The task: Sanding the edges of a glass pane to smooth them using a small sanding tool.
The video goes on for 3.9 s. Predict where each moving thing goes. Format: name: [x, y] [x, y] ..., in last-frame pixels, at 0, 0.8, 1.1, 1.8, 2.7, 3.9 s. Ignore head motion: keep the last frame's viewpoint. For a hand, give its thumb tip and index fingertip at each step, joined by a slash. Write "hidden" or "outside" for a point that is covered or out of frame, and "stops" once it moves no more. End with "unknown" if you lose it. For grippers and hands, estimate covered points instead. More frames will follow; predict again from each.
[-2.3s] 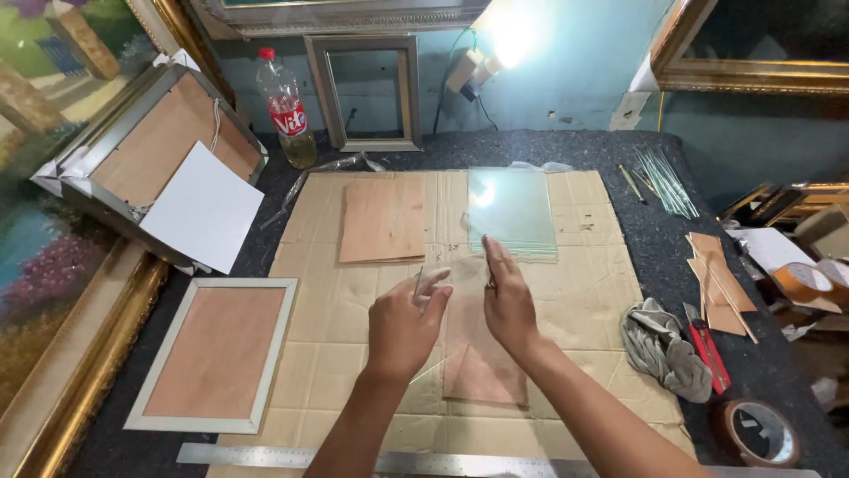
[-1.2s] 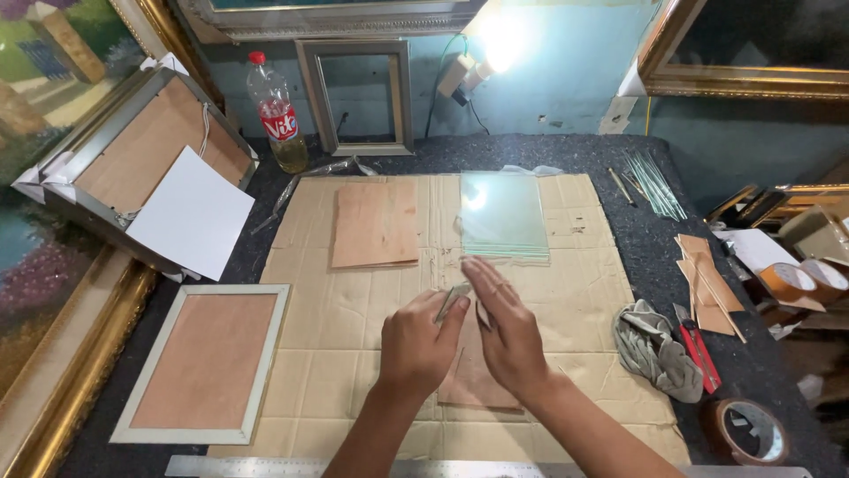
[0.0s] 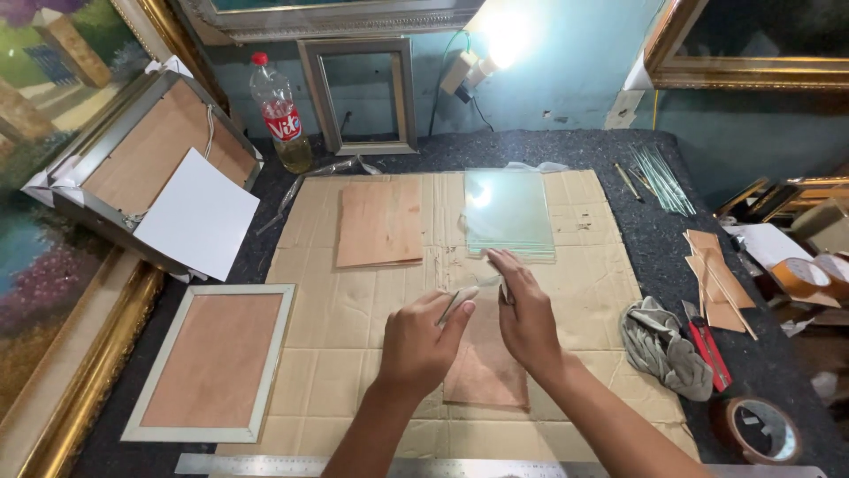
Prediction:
small dark sanding tool: [504, 287] [460, 301] [454, 297] [488, 289] [503, 282] [496, 305]
left hand: [476, 297]/[467, 317] [450, 299]/[451, 308] [451, 301]/[446, 302] [471, 289]/[466, 298] [460, 291]/[459, 301] [483, 309]/[481, 305]
right hand: [506, 291]/[487, 251] [468, 300]/[447, 265] [460, 301]/[437, 263] [490, 289]/[477, 254] [507, 284]/[487, 249] [490, 303]/[479, 280]

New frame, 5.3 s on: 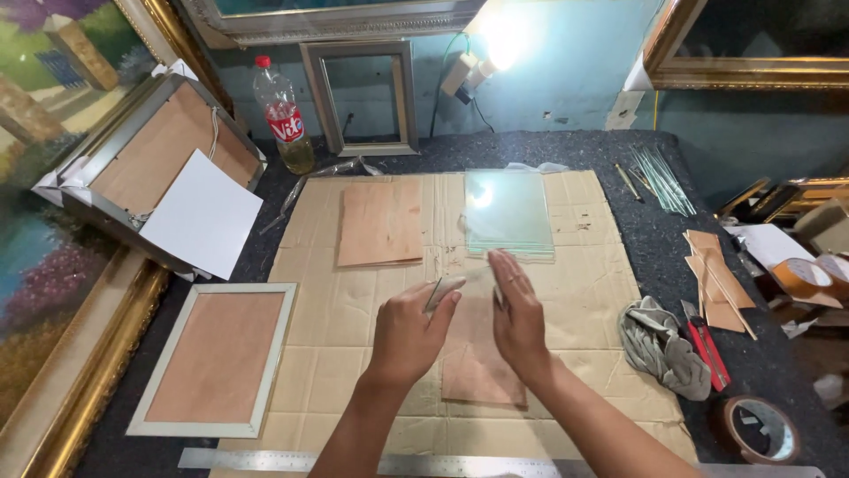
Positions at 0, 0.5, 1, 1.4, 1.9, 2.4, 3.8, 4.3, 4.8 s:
clear glass pane: [475, 313] [475, 314] [479, 320] [481, 320] [487, 318] [486, 313] [467, 310] [460, 310] [459, 299]
small dark sanding tool: [497, 287] [498, 287] [507, 291] [492, 302] [514, 286] [507, 278] [481, 286] [469, 294] [464, 286]
left hand: [459, 289]/[457, 301] [461, 290]/[457, 302] [471, 295]/[464, 307] [470, 295]/[462, 305] [482, 294]/[474, 295] [481, 290]/[470, 300] [453, 284]/[463, 277] [439, 284]/[452, 278] [442, 270]/[452, 269]
right hand: [496, 288]/[490, 254] [499, 287]/[484, 253] [507, 298]/[493, 256] [483, 296]/[463, 261] [508, 288]/[493, 252] [509, 289]/[504, 248] [479, 292]/[477, 252] [462, 294]/[460, 254] [451, 284]/[457, 243]

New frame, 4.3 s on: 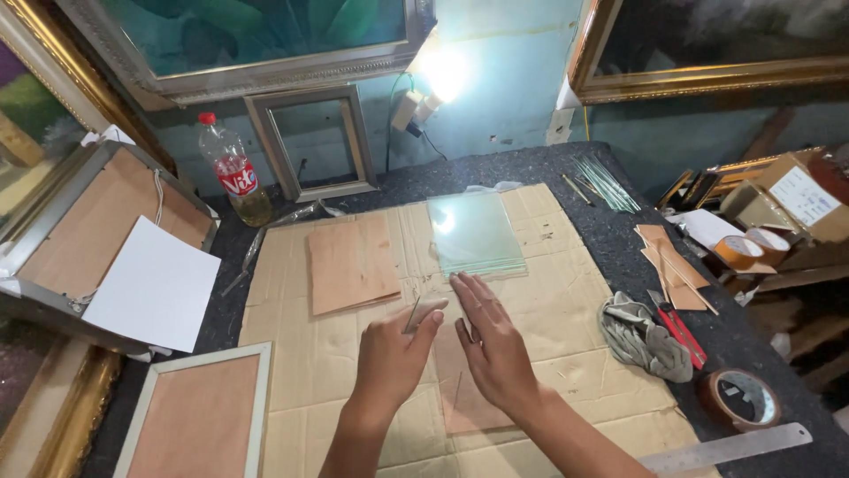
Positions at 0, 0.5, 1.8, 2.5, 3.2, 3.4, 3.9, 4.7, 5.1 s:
clear glass pane: [462, 336] [458, 325] [470, 327] [475, 326] [477, 326] [473, 324] [457, 320] stops
small dark sanding tool: [467, 319] [462, 311] [474, 316] [499, 290] [506, 278] [507, 279] [475, 293] [480, 305] [466, 303]
left hand: [436, 313]/[446, 305] [437, 299]/[444, 296] [452, 302]/[459, 296] [458, 292]/[455, 311] [456, 297]/[453, 311] [447, 302]/[453, 305] [428, 291]/[437, 290] [440, 294]/[445, 297] [444, 291]/[440, 311]
right hand: [460, 320]/[452, 280] [449, 311]/[446, 270] [466, 317]/[462, 274] [495, 303]/[495, 268] [513, 295]/[506, 264] [515, 299]/[502, 267] [483, 307]/[463, 264] [478, 304]/[453, 274] [464, 301]/[440, 271]

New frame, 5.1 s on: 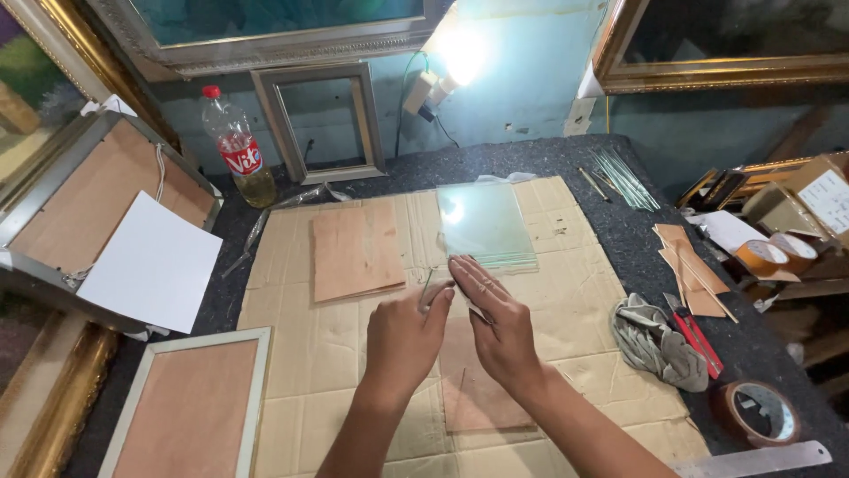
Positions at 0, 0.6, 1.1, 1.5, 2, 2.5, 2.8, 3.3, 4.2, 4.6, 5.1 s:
clear glass pane: [468, 323] [474, 327] [473, 324] [471, 323] [467, 326] [468, 323] [466, 323] [465, 321] [465, 321] [461, 324] [448, 325]
small dark sanding tool: [475, 303] [467, 305] [480, 296] [462, 302] [469, 306] [476, 288] [476, 289] [471, 293] [468, 300] [489, 284] [478, 295]
left hand: [452, 289]/[446, 309] [456, 300]/[447, 318] [457, 293]/[459, 298] [450, 290]/[450, 296] [452, 290]/[448, 303] [451, 280]/[445, 307] [449, 283]/[444, 302] [446, 282]/[440, 299] [452, 285]/[438, 309] [437, 297]/[438, 307] [417, 293]/[422, 306]
right hand: [473, 300]/[449, 266] [463, 301]/[445, 264] [477, 297]/[469, 257] [457, 308]/[450, 262] [462, 303]/[453, 264] [469, 295]/[469, 253] [469, 298]/[471, 253] [462, 304]/[466, 256] [458, 308]/[460, 260] [487, 294]/[483, 255] [476, 303]/[468, 262]

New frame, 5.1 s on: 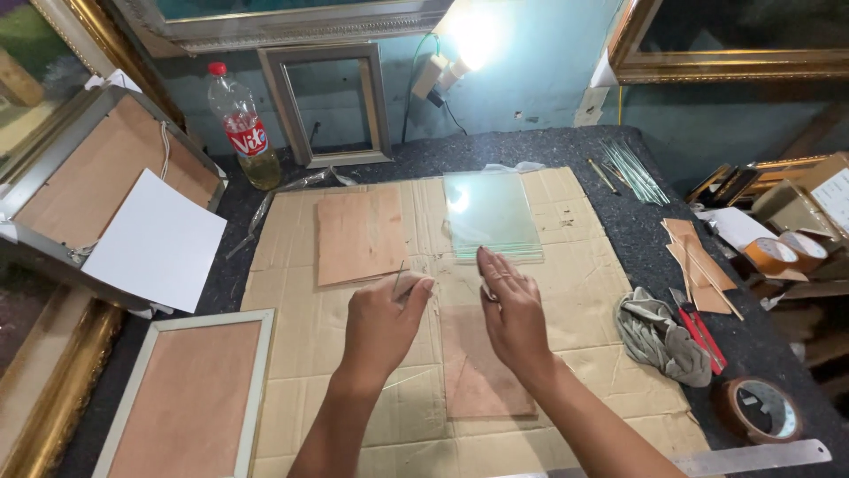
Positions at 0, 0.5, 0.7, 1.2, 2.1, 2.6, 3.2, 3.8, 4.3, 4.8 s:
clear glass pane: [456, 312] [466, 313] [461, 311] [478, 309] [491, 306] [490, 308] [484, 311] [487, 314] [489, 317] [496, 317]
small dark sanding tool: [486, 284] [456, 292] [489, 281] [464, 285] [519, 270] [507, 273] [498, 276] [482, 296] [479, 299] [504, 295]
left hand: [426, 279]/[431, 293] [442, 284]/[445, 292] [432, 278]/[433, 296] [454, 278]/[448, 292] [464, 284]/[457, 305] [462, 282]/[452, 311] [459, 282]/[451, 308] [467, 288]/[458, 309] [463, 290]/[457, 307] [479, 287]/[469, 312]
right hand: [484, 292]/[477, 251] [452, 299]/[440, 253] [489, 289]/[479, 251] [462, 290]/[449, 246] [523, 290]/[516, 251] [514, 286]/[500, 247] [501, 286]/[489, 246] [477, 302]/[463, 253] [474, 304]/[460, 255] [502, 300]/[490, 259]

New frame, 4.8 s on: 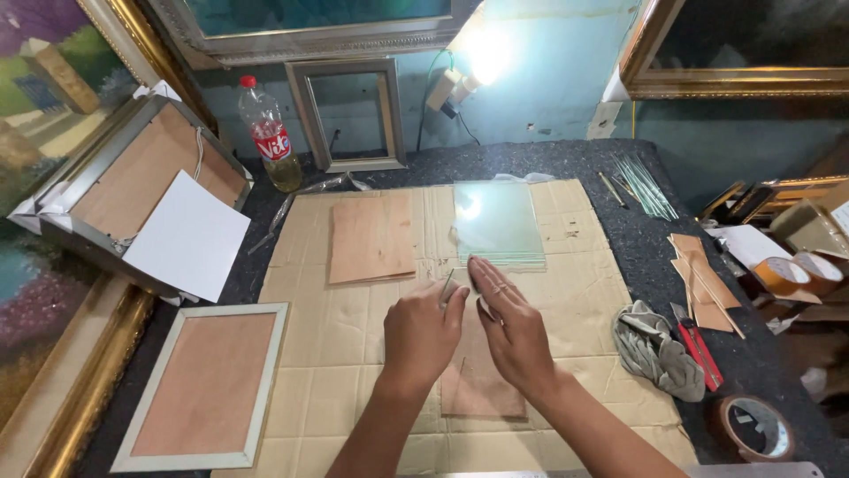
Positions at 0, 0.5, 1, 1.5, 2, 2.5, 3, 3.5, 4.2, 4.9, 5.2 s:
clear glass pane: [476, 319] [471, 323] [471, 326] [476, 328] [466, 322] [456, 315] [471, 312] [473, 301] [479, 284] [476, 312] [478, 311]
small dark sanding tool: [482, 299] [476, 290] [457, 279] [459, 281] [459, 282] [486, 276] [496, 274] [509, 263] [495, 254] [475, 293] [489, 292]
left hand: [461, 291]/[453, 313] [453, 296]/[446, 318] [458, 295]/[456, 306] [459, 310]/[457, 298] [452, 297]/[446, 305] [438, 291]/[439, 299] [452, 289]/[459, 275] [453, 284]/[465, 269] [465, 262]/[469, 259] [461, 291]/[460, 301] [465, 287]/[470, 276]
right hand: [479, 303]/[470, 265] [481, 300]/[468, 258] [477, 297]/[454, 265] [482, 300]/[452, 270] [468, 302]/[449, 265] [492, 287]/[475, 254] [495, 283]/[494, 253] [509, 276]/[508, 242] [492, 260]/[483, 220] [467, 300]/[463, 258] [482, 293]/[474, 250]

